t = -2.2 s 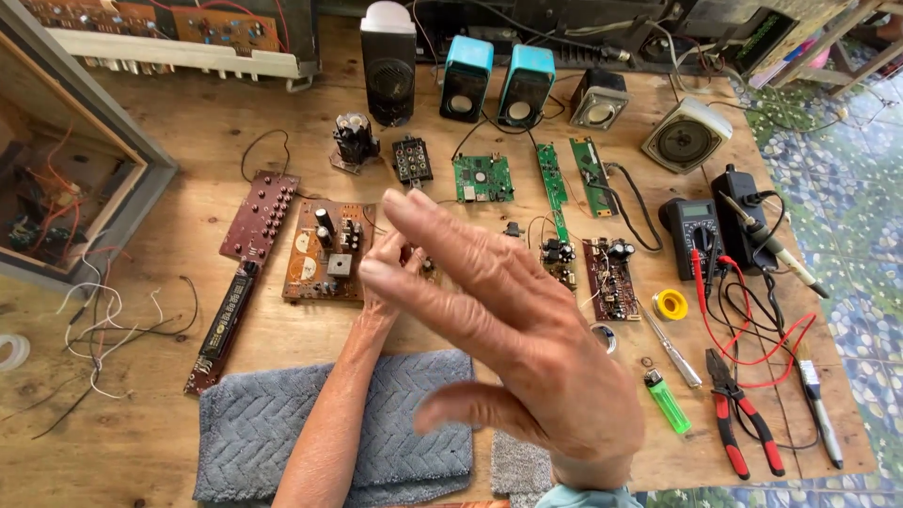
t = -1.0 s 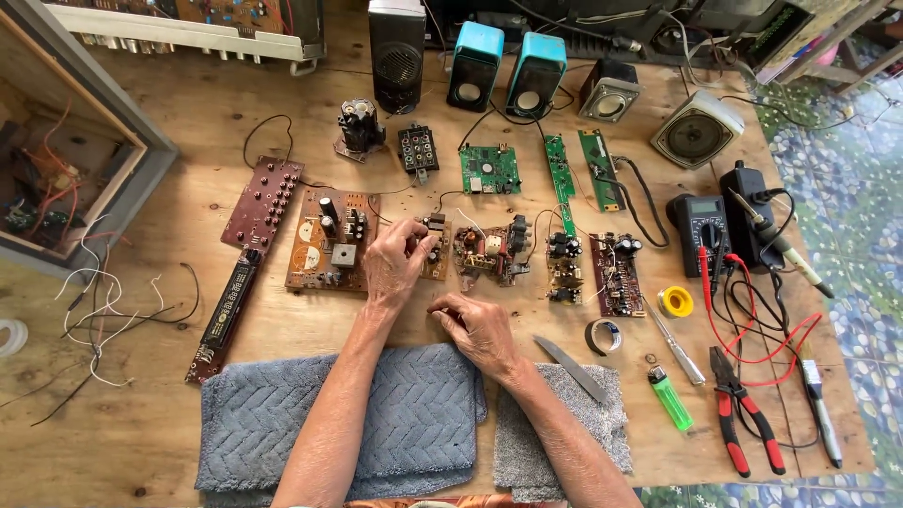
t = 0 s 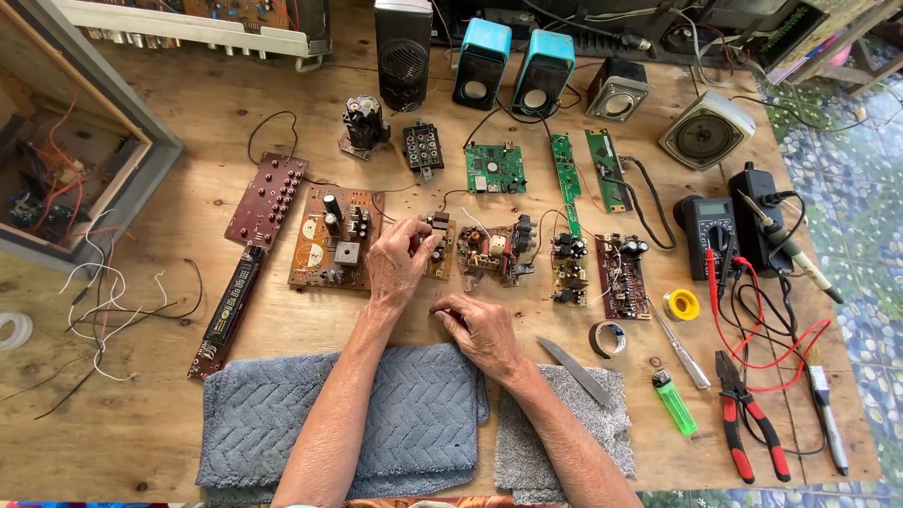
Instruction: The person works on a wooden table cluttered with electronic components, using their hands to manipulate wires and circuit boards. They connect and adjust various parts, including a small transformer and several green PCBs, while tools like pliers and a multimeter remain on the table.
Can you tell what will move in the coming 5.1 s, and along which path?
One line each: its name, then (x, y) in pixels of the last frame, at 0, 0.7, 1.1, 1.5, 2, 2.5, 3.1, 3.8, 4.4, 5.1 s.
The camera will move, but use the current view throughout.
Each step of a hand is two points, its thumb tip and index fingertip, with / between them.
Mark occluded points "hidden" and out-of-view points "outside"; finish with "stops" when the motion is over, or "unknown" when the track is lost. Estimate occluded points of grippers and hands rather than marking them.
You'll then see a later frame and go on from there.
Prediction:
right hand: (437, 311)/(434, 310) (437, 310)/(434, 309) (436, 310)/(432, 309) (436, 311)/(432, 310) (436, 310)/(432, 309) (436, 311)/(432, 310) (434, 311)/(431, 310) (430, 311)/(426, 308) (419, 292)/(416, 289) (378, 291)/(377, 291)

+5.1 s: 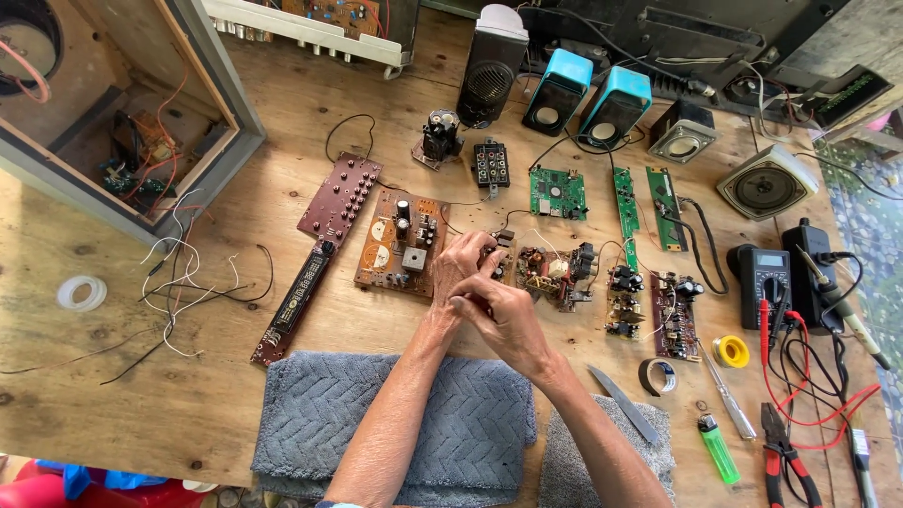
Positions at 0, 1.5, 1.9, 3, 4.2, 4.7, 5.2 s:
right hand: (454, 300)/(452, 300) (521, 283)/(519, 279) (580, 274)/(582, 272) (561, 281)/(563, 272) (567, 280)/(567, 272) (560, 285)/(565, 267) (552, 285)/(550, 273)

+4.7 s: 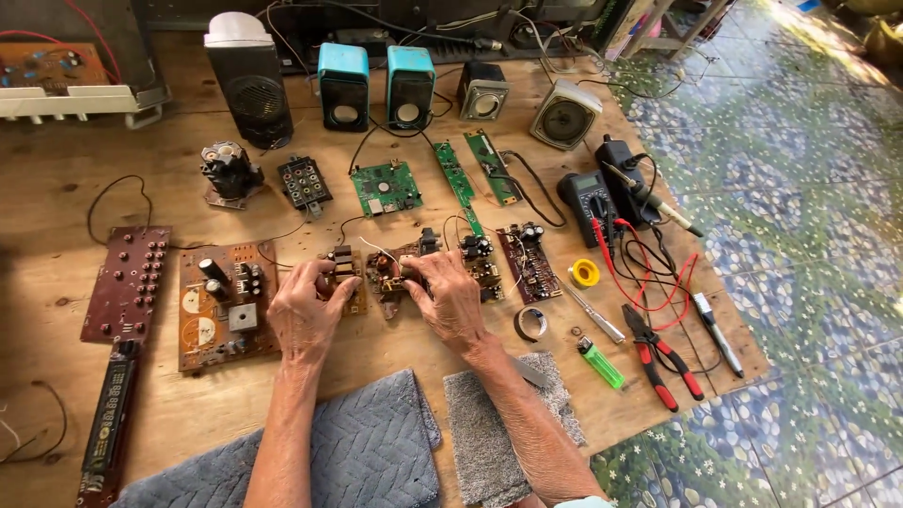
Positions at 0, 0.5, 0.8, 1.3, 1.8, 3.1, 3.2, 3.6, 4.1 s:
right hand: (408, 282)/(404, 265) (401, 285)/(394, 275) stops

